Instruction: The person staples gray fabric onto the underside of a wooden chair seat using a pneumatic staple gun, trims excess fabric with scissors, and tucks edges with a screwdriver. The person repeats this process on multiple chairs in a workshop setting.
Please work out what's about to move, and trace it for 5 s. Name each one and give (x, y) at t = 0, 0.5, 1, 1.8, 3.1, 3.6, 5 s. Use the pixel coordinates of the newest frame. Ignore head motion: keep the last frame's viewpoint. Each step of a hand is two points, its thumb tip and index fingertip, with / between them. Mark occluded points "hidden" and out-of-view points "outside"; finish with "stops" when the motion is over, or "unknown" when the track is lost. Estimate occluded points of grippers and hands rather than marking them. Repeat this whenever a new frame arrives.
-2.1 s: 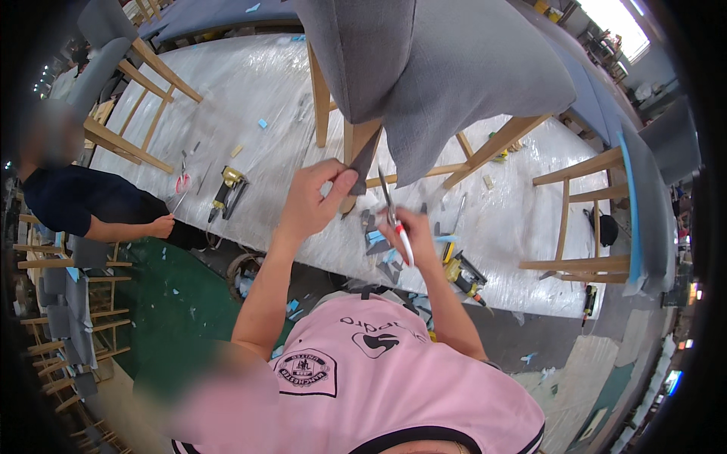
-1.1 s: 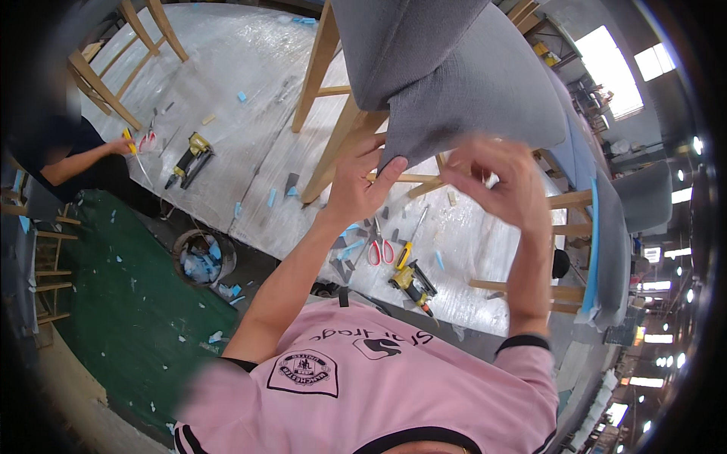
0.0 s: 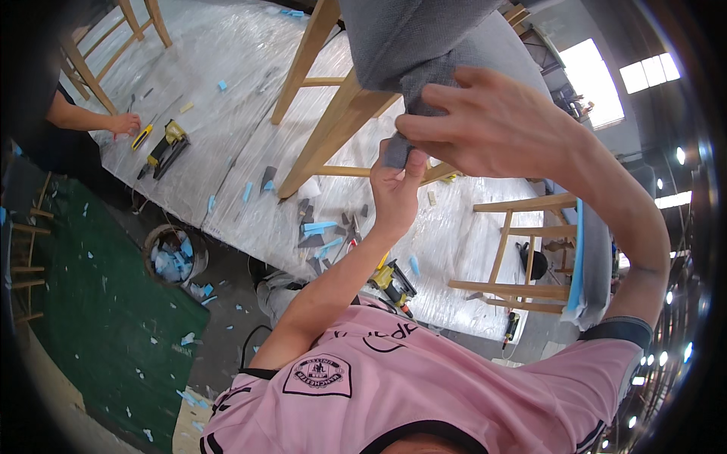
gray fabric chair seat cover: (466, 62) (457, 58) (456, 76) (472, 69) (439, 160) (517, 105) (529, 97)
left hand: (417, 154)/(419, 159) (416, 158)/(402, 146) (418, 173)/(403, 180) (399, 156)/(379, 166) (437, 200)/(418, 210) (393, 173)/(384, 181) (361, 144)/(346, 148)
right hand: (437, 148)/(448, 136) (442, 137)/(424, 126) (476, 130)/(457, 103) (471, 87)/(464, 80) (450, 88)/(462, 87) (425, 82)/(478, 43) (423, 48)/(446, 23)

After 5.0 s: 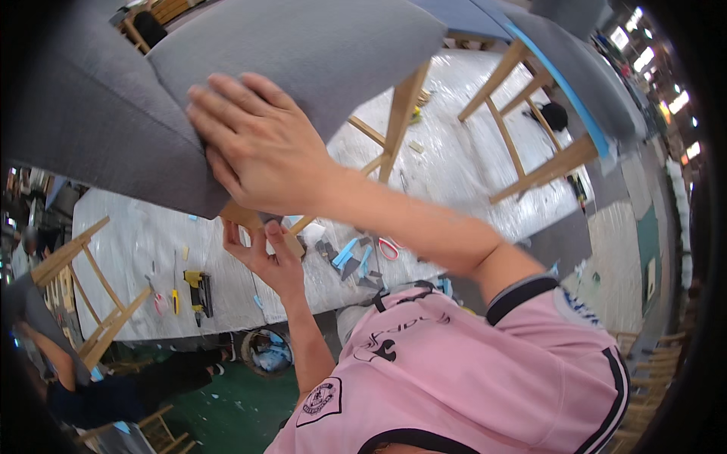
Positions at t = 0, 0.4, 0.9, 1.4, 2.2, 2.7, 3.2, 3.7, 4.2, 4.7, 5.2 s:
gray fabric chair seat cover: (301, 68) (308, 56) (333, 86) (312, 89) (299, 115) (279, 148) (287, 94) (295, 98) (281, 138) (294, 95) (274, 56)
left hand: (271, 222)/(276, 221) (273, 215)/(271, 212) (287, 214)/(289, 216) (289, 214)/(288, 215) (257, 215)/(240, 205) (263, 155)/(158, 190) (250, 162)/(162, 187) (262, 156)/(169, 180) (263, 154)/(164, 181) (246, 160)/(178, 168) (212, 142)/(155, 157)
right hand: (205, 149)/(196, 107) (204, 139)/(206, 111) (327, 7)/outside (306, 188)/(277, 179) (274, 191)/(267, 183) (269, 200)/(267, 193) (271, 148)/(262, 141) (251, 168)/(249, 159) (270, 191)/(272, 200) (278, 162)/(280, 164) (215, 123)/(220, 115)

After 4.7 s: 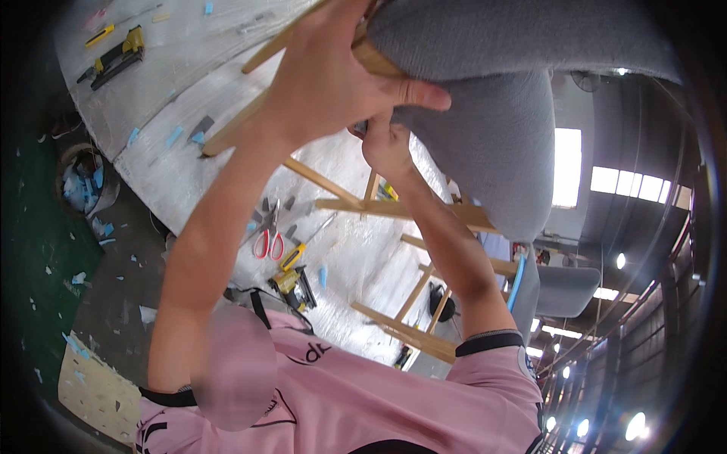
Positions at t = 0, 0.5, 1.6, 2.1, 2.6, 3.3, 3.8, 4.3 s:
yellow pneumatic staple gun: (292, 286) (292, 286) (292, 286) (290, 292) (294, 290) (427, 168) (453, 116) (458, 102)
gray fabric chair seat cover: (500, 142) (498, 97) (494, 100) (485, 61) (481, 64) (481, 71) stops
left hand: (448, 100)/outside (447, 39)/outside outside outside outside stops
right hand: (366, 106)/(351, 104) (385, 13)/(387, 16) (415, 57)/(410, 68) (282, 290)/(274, 290) (297, 285)/(285, 284) (377, 125)/(425, 128) (375, 66)/(397, 64) (383, 64)/(403, 50)

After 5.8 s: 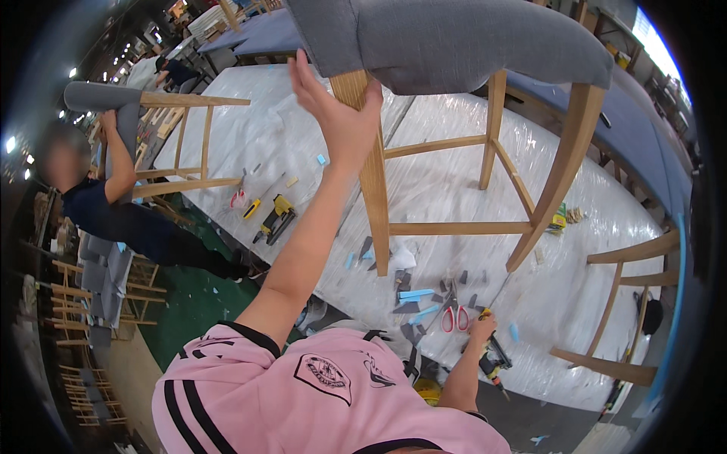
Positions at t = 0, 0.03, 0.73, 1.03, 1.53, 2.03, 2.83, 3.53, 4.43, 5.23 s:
long yellow-and-black screwdriver: (486, 312) (485, 310) (512, 289) (513, 190) (500, 166) (506, 149) (488, 158) (517, 173) (545, 146) outside
gray fabric chair seat cover: (477, 45) (477, 45) (505, 52) (508, 57) (472, 35) (465, 40) (453, 46) (471, 65) (460, 48) (433, 11)
left hand: (380, 86)/(309, 52) (384, 92)/(312, 57) (426, 78)/(421, 66) (428, 71)/(416, 61) (428, 99)/(431, 86) (399, 88)/(302, 10) (405, 116)/(330, 33) (407, 148)/(339, 62) (404, 97)/(305, 24) (378, 33)/(324, 32)
right hand: (477, 317)/(488, 316) (477, 316)/(488, 314) (514, 289)/(509, 276) (508, 195)/(507, 179) (508, 163)/(493, 165) (510, 149)/(494, 149) (494, 169)/(486, 169) (532, 184)/(525, 204) (551, 156)/(538, 156) outside

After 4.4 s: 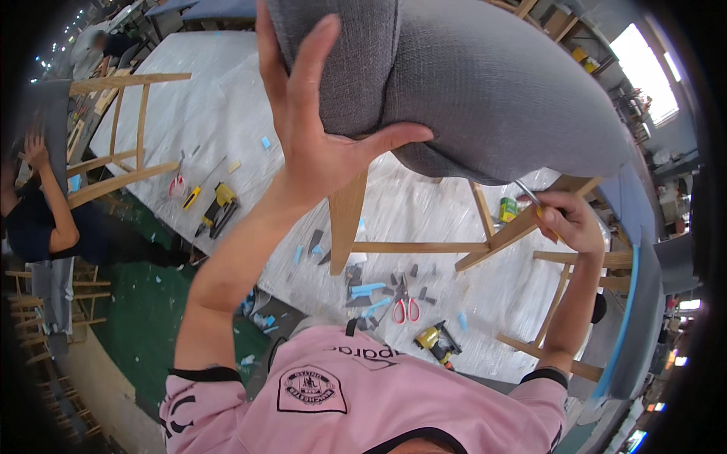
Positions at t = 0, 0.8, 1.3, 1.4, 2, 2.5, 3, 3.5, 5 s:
long yellow-and-black screwdriver: (542, 211) outside (234, 38) (374, 41) (530, 245) (509, 305) (508, 263) (551, 253) hidden
gray fabric chair seat cover: (500, 102) (467, 28) (457, 30) (502, 10) (499, 52) (505, 63) (513, 95) (424, 68) (456, 85)
left hand: (414, 139)/(316, 27) (392, 40)/(310, 16) (388, 47)/(309, 17) (393, 48)/(316, 15) (395, 49)/(310, 28) (409, 39)/(287, 14) (491, 36)/outside (548, 28)/(525, 23) (568, 58)/(547, 56)
right hand: (541, 215)/(524, 202) outside (424, 23)/(485, 6) (384, 40)/(405, 20) (552, 233)/(558, 215) (521, 290)/(520, 279) (519, 288)/(522, 260) (560, 279)/(559, 251) (600, 332)/(607, 314)

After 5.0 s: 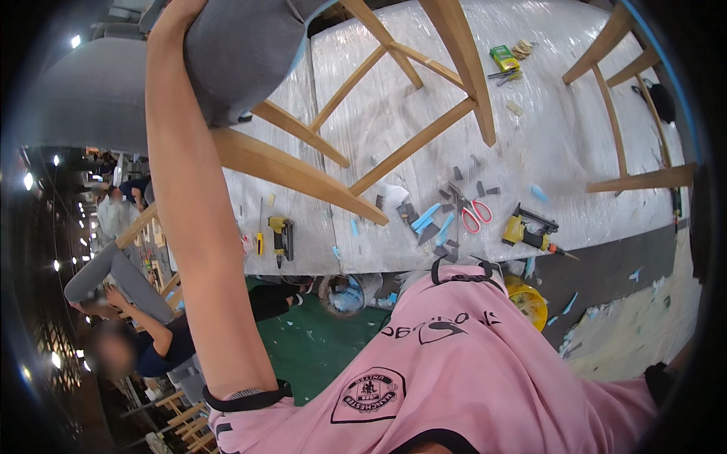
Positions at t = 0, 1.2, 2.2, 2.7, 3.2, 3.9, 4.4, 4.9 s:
yellow pneumatic staple gun: (529, 230) (522, 230) (550, 73) (462, 28) (454, 13) outside outside outside
gray fabric chair seat cover: (244, 51) outside outside outside outside (280, 1) (247, 4) (255, 1)
right hand: (612, 81)/(594, 47) (522, 231)/(516, 243) (504, 66)/(528, 54) (424, 54)/(432, 34) (415, 39)/(418, 17) (407, 23)/(413, 1) (397, 22)/(401, 6) (394, 32)/(401, 13)

